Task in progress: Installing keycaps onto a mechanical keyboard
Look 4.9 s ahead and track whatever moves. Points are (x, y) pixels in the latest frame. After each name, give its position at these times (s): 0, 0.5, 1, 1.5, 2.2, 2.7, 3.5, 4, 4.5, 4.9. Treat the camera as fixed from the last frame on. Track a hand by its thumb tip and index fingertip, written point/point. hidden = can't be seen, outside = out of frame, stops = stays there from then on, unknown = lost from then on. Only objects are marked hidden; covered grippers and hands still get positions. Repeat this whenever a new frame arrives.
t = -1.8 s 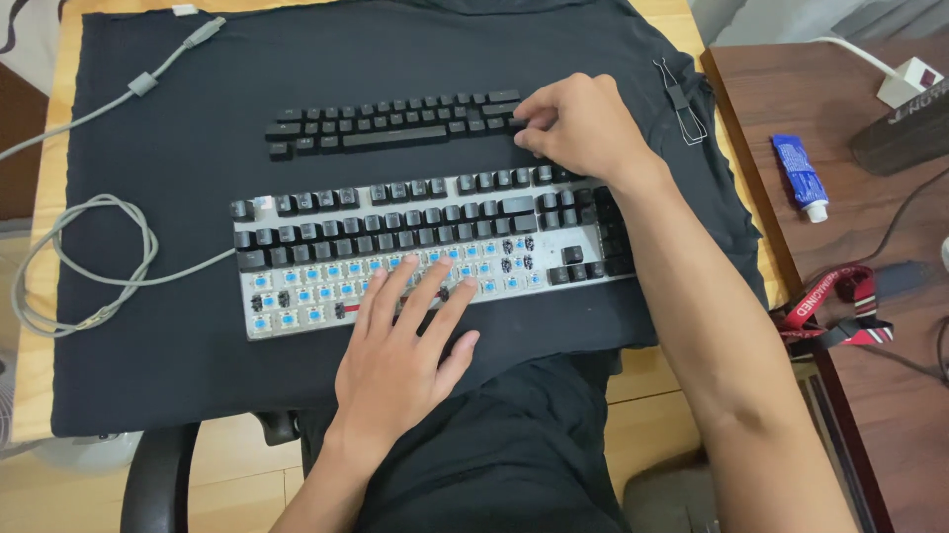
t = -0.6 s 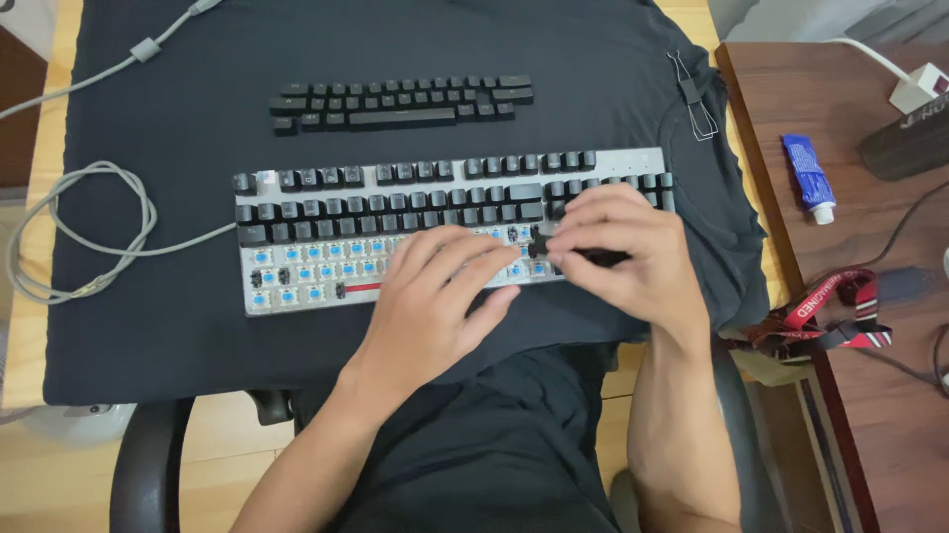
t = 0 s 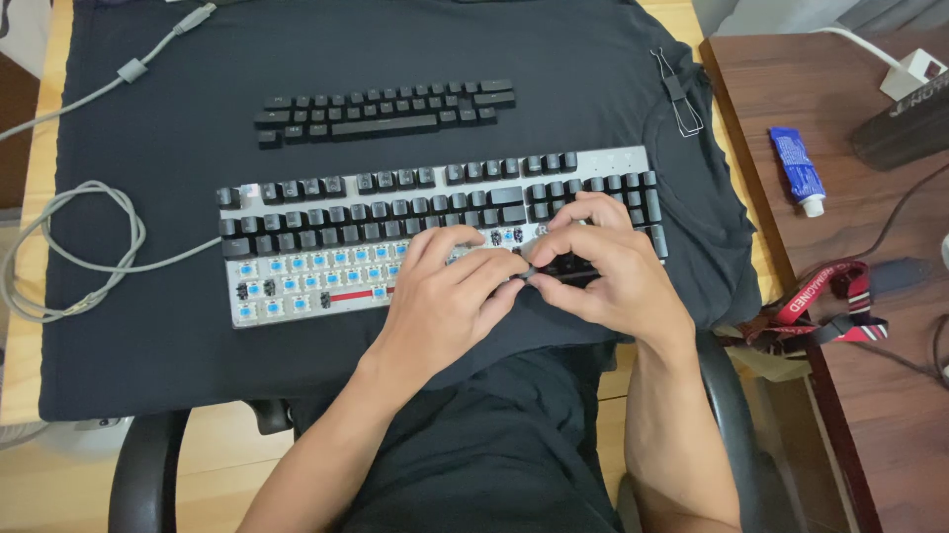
left hand: (517, 278)/(520, 266) (513, 276)/(521, 256) (517, 276)/(519, 267) (514, 277)/(517, 275) (487, 293)/(495, 277) (487, 294)/(491, 280) stops
right hand: (532, 274)/(537, 265) (533, 277)/(536, 257) (537, 278)/(538, 257) (528, 274)/(521, 253) (527, 281)/(527, 277) (526, 281)/(533, 281) (518, 285)/(531, 282) (518, 289)/(528, 282) (520, 286)/(536, 291) (520, 283)/(530, 275)

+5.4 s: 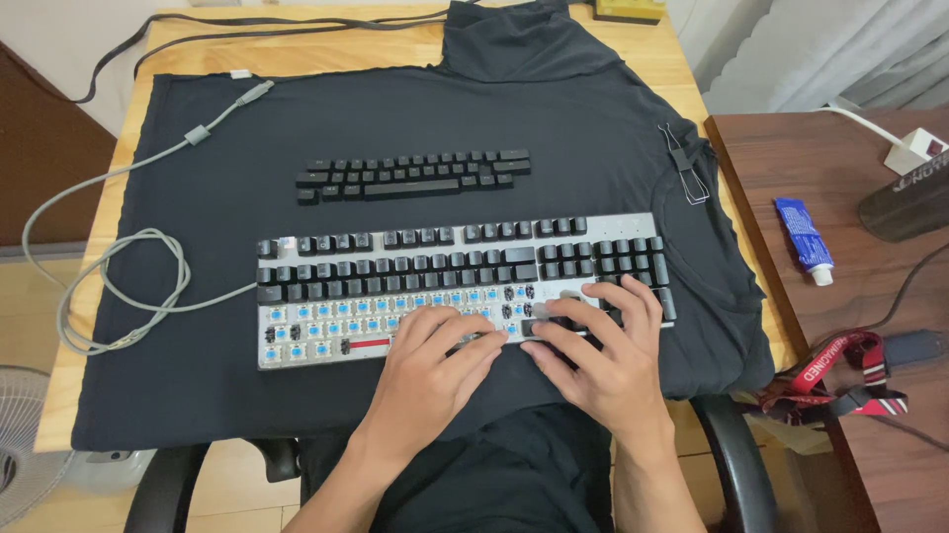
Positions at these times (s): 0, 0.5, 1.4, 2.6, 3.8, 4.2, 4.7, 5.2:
black keycap: (504, 179) (504, 179) (504, 179) (503, 185) (507, 328) stops
right hand: (528, 337)/(539, 332) (527, 341)/(543, 345) (524, 185)/(517, 183) (510, 206)/(512, 197) (525, 333)/(514, 324) (522, 330)/(517, 330) stops

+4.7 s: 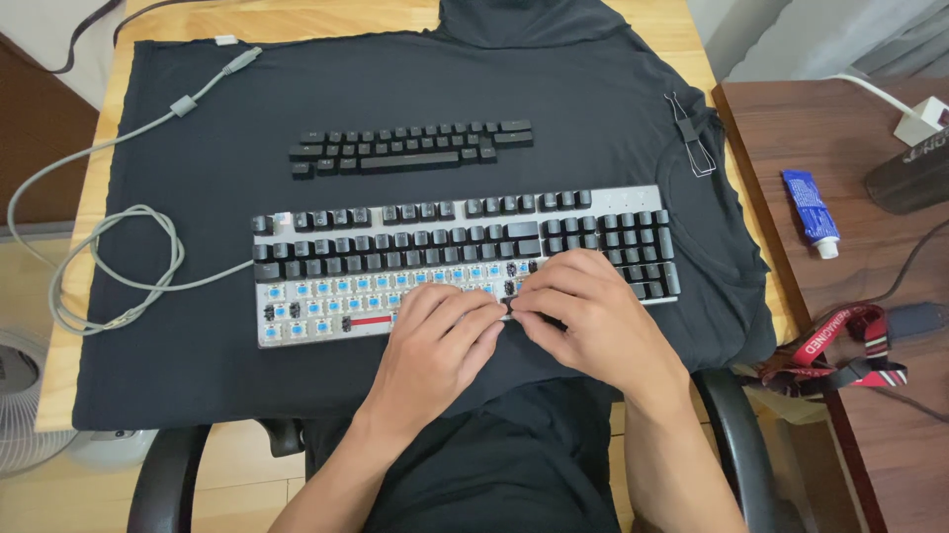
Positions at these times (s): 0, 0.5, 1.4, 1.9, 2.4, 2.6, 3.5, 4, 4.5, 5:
left hand: (502, 324)/(503, 310) (499, 323)/(503, 310) (465, 347)/(458, 319) stops
right hand: (517, 308)/(520, 312) (518, 309)/(518, 314) (502, 355)/(505, 309) (501, 330)/(506, 319) (503, 357)/(513, 316) (502, 344)/(517, 320) (522, 321)/(520, 314) (535, 317)/(532, 318) (509, 330)/(523, 333) (513, 331)/(533, 340)

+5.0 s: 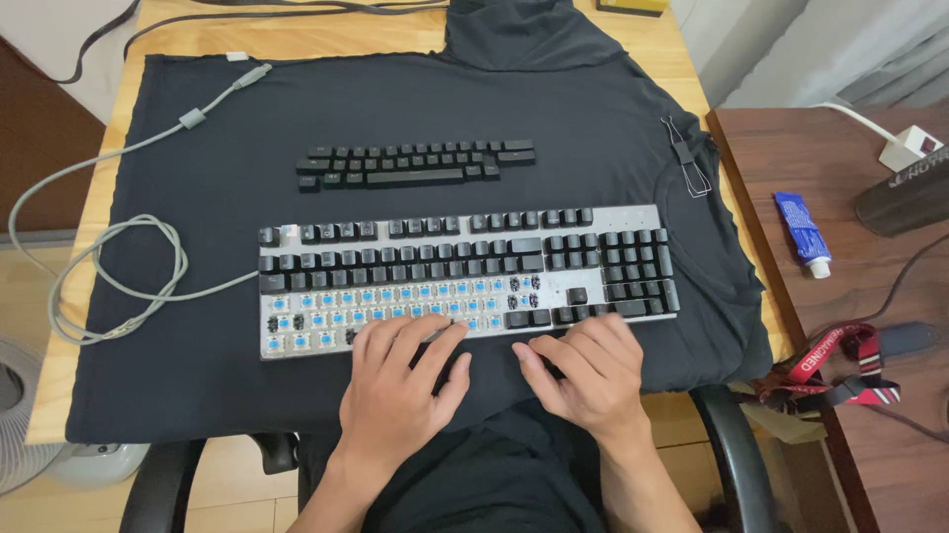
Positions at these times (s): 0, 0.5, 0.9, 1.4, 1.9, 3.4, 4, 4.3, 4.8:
black keycap: (491, 170) (491, 170) (491, 170) (491, 170) (491, 170) (499, 164) (493, 314) (496, 320) (488, 324)
left hand: (466, 351)/(464, 329) (463, 351)/(464, 330) (465, 352)/(463, 330) (464, 350)/(464, 329) (463, 351)/(464, 330) (460, 348)/(460, 327) (486, 339)/(480, 308) (482, 329)/(490, 312) (479, 328)/(487, 311)
right hand: (517, 341)/(536, 350) (522, 345)/(530, 342) (523, 342)/(537, 311) (510, 355)/(533, 366) (553, 296)/(561, 315) (508, 175)/(506, 162) (502, 320)/(494, 305) stops

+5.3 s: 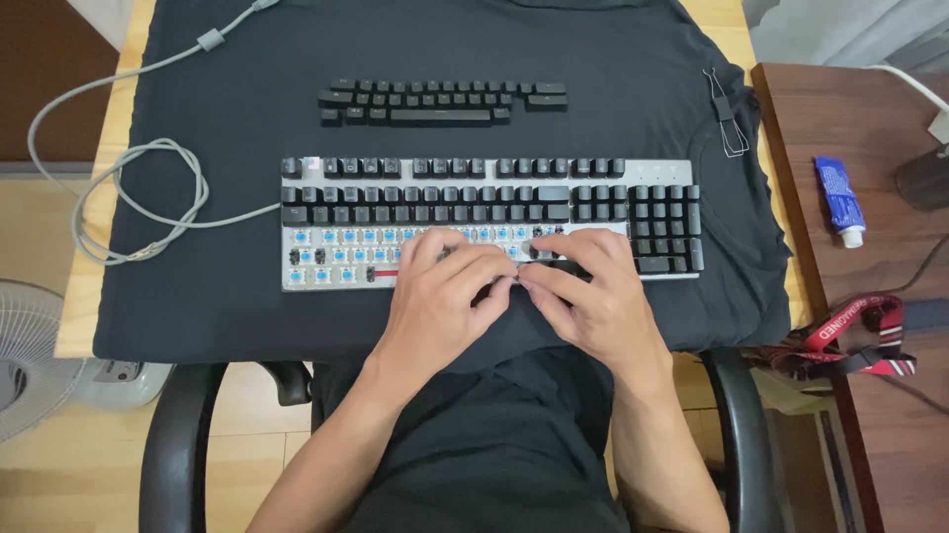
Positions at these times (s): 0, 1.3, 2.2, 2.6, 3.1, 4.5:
left hand: (507, 270)/(513, 269) (490, 282)/(494, 259) (494, 280)/(492, 260) (494, 281)/(493, 261) (494, 281)/(491, 268) (493, 279)/(493, 270)
right hand: (532, 273)/(526, 273) (532, 290)/(526, 273) (501, 317)/(510, 274) (507, 307)/(518, 267) (513, 321)/(524, 293) (502, 332)/(511, 321)

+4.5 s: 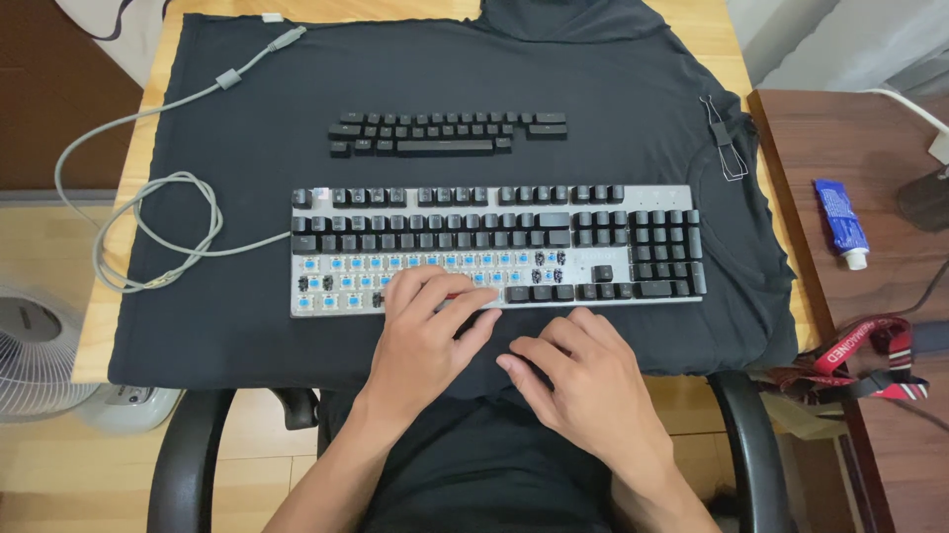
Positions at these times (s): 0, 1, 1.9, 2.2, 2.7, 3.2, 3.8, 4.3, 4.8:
black keycap: (503, 144) (503, 144) (503, 144) (503, 144) (503, 144) (503, 144) (503, 144) (503, 157) (491, 194)
right hand: (504, 358)/(512, 348) (511, 346)/(526, 342) (557, 308)/(559, 312) (541, 315)/(545, 263) (521, 336)/(530, 330) (554, 240)/(556, 248) (522, 155)/(509, 141) (512, 164)/(507, 156) (503, 190)/(497, 185)

